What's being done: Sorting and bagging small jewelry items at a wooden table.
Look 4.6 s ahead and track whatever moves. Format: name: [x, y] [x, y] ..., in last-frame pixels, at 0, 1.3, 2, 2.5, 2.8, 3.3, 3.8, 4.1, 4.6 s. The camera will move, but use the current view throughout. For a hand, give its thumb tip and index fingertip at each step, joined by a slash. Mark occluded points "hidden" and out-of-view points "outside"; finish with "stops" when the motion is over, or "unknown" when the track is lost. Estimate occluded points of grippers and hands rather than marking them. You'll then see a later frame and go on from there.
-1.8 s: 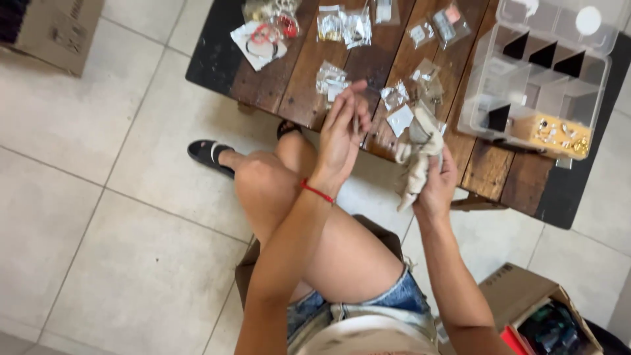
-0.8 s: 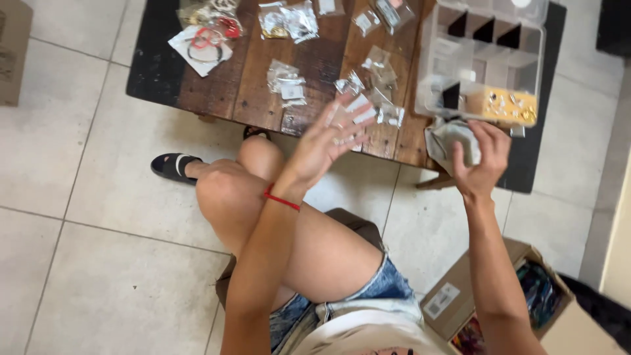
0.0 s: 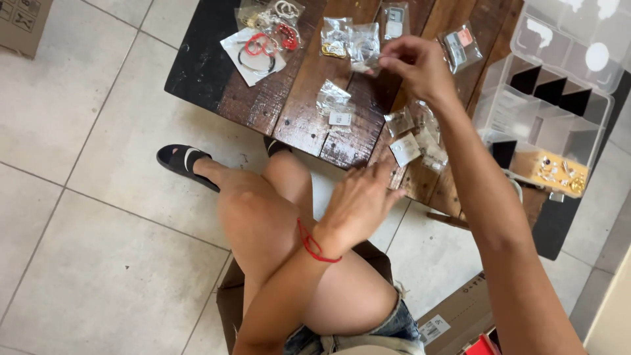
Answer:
beige polishing cloth: [514, 189] [514, 189] [496, 206] [395, 139] [394, 126] [391, 121] [464, 209] [469, 215] [399, 166]
small clear bag with a hoop: hidden [383, 129] [399, 162] hidden hidden hidden [376, 153] [388, 162] hidden
left hand: [405, 190]/[392, 168] [318, 117]/[373, 117] [393, 153]/[413, 143] [372, 140]/[390, 127] [363, 135]/[396, 119] [355, 134]/[375, 121] [373, 138]/[377, 124] [374, 132]/[420, 145] [419, 150]/[439, 142]
right hand: [384, 61]/[383, 58] [397, 120]/[395, 114] [489, 204]/[505, 193] [398, 153]/[402, 134] [394, 137]/[396, 122] [383, 135]/[385, 116] [457, 207]/[463, 199] [452, 200]/[464, 194] [379, 192]/[379, 182]

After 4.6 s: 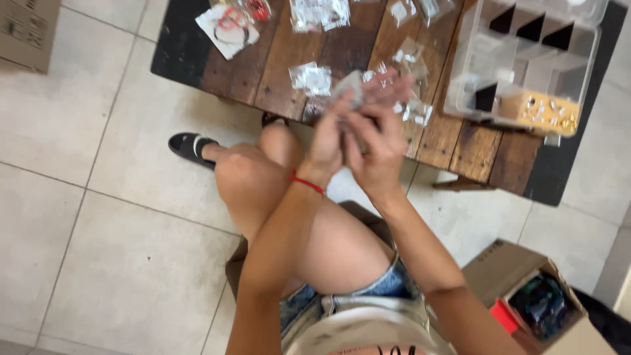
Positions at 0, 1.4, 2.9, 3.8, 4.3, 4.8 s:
beige polishing cloth: [350, 99] hidden [460, 142] [351, 72] [357, 71] [430, 118]
small clear bag with white label: [317, 81] [317, 81] [369, 117] [359, 109] [352, 104] [361, 115]
left hand: [369, 82]/[388, 73] [385, 119]/[385, 112] [371, 102]/[393, 92] [318, 96]/[378, 80] [315, 90]/[358, 63] [351, 92]/[361, 75]
right hand: [348, 139]/[345, 126] [338, 10]/[342, 5] [462, 156]/[463, 135] [360, 112]/[352, 89] [363, 98]/[354, 74] [449, 121]/[450, 98]

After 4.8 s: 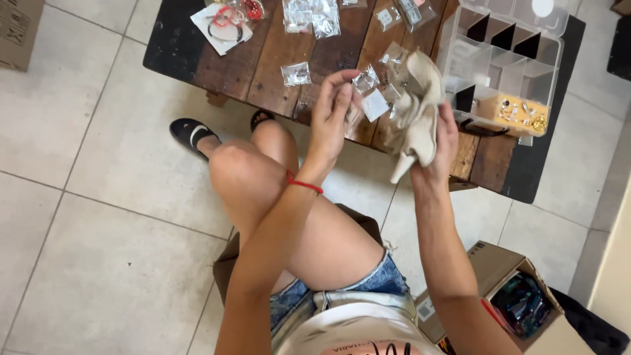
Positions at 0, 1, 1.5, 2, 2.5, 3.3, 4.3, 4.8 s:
beige polishing cloth: [416, 113] [450, 140] [461, 129] [461, 129] [461, 129] [468, 150] [354, 92] [394, 127]
small clear bag with white label: [352, 110] [350, 109] [362, 92] [302, 33] stops
small clear bag of silver jewelry: [296, 74] [296, 74] [296, 74] [296, 74] [299, 77] [374, 120] [361, 110] [355, 105]
left hand: [343, 86]/[353, 70] [334, 84]/[340, 87] [362, 95]/[356, 93] [365, 99]/[367, 107] [346, 91]/[357, 92] [372, 92]/[397, 94] [348, 81]/[373, 61] [346, 85]/[357, 79]
right hand: [434, 116]/[435, 94] [437, 135]/[445, 115] [362, 99]/[368, 95] [302, 19]/[310, 16] [303, 86]/[315, 66] [455, 161]/[457, 145] [356, 118]/[352, 105] [405, 109]/[403, 100]

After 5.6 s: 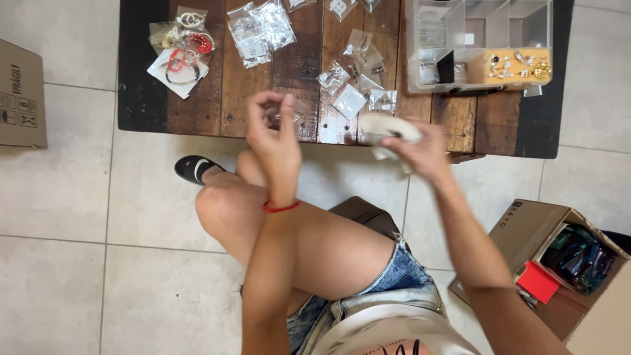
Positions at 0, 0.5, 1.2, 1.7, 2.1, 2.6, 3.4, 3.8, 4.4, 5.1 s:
beige polishing cloth: [389, 134] [454, 114] [458, 128] [458, 128] [458, 128] [458, 128] [458, 128] [458, 128] [458, 128] [476, 141]
small clear bag of silver jewelry: [283, 118] [270, 49] [280, 52] [280, 52] hidden hidden hidden hidden hidden hidden
small clear bag with silver rings: hidden hidden hidden hidden hidden hidden [324, 105] [288, 97] [312, 92] [298, 91]
bunch of clear bags with a white card: [359, 81] [359, 81] [359, 81] [359, 81] [359, 81] [359, 81] [359, 81] [359, 89] [381, 60] [381, 65]
left hand: [288, 98]/[281, 98] [263, 35]/[258, 31] [382, 164]/[383, 144] [373, 163]/[375, 143] [361, 157]/[376, 143] [356, 156]/[359, 139] [312, 101]/[314, 93] [276, 96]/[278, 90] [310, 87]/[309, 83] [299, 84]/[291, 87]
right hand: [377, 146]/[390, 135] [472, 104]/[488, 85] outside [473, 56]/[477, 71] [456, 107]/[457, 66] [465, 107]/[462, 78] [356, 102]/[352, 59] [321, 109]/[327, 51] [363, 60]/[370, 33] [470, 143]/[479, 132]

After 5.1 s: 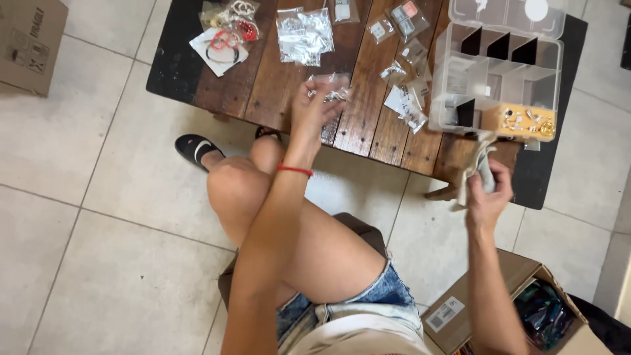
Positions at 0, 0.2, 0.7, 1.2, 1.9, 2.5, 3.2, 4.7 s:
beige polishing cloth: [477, 173] [413, 154] [362, 85] [353, 110] [365, 124] [342, 104] [418, 183] [409, 132]
small clear bag with silver rings: [330, 89] [359, 102] [347, 108] [347, 92] [333, 127] [328, 131] [350, 93] [297, 61]
small clear bag with silver rings: hidden [330, 83] [330, 83] [330, 83] [330, 83] [330, 83] [330, 83] [349, 94]
left hand: [333, 82]/[324, 84] [353, 91]/[352, 92] [333, 90]/[365, 77] [334, 90]/[354, 72] [308, 86]/[356, 73] [291, 82]/[356, 66] [352, 92]/[351, 85] [356, 95]/[373, 77]
right hand: [472, 173]/[483, 164] [407, 151]/[420, 134] [368, 102]/[360, 84] [355, 130]/[341, 117] [365, 129]/[370, 114] [342, 115]/[341, 99] [423, 170]/[426, 161] [419, 120]/[420, 107]

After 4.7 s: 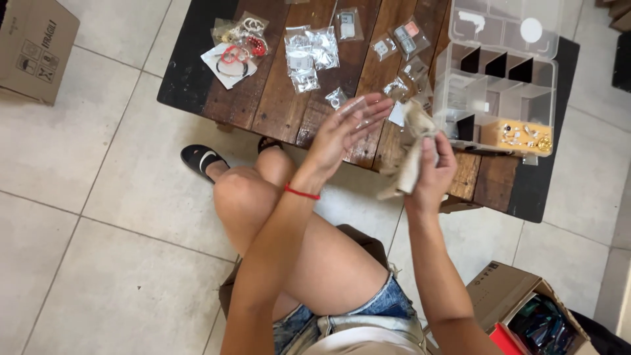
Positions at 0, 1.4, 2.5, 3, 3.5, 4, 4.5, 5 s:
beige polishing cloth: [412, 148] [351, 134] [415, 191] [433, 198] [411, 183] [344, 110] [344, 111] [365, 161]
small clear bag with silver rings: [355, 111] [335, 102] [381, 107] stops
small clear bag with silver rings: [336, 99] [336, 99] [336, 99] [336, 99] [359, 115] [353, 105] [346, 92] [329, 110]
left hand: [363, 112]/[379, 96] [316, 89]/[329, 78] [365, 109]/[358, 105] [342, 108]/[332, 91] [358, 112]/[361, 103] [310, 94]/[351, 80] [303, 96]/[354, 78] [317, 91]/[337, 86]
right hand: [423, 137]/[424, 125] [338, 134]/[342, 127] [428, 172]/[425, 170] [452, 180]/[447, 177] [426, 161]/[421, 157] [342, 125]/[342, 110] [342, 119]/[338, 108] [370, 151]/[374, 138]

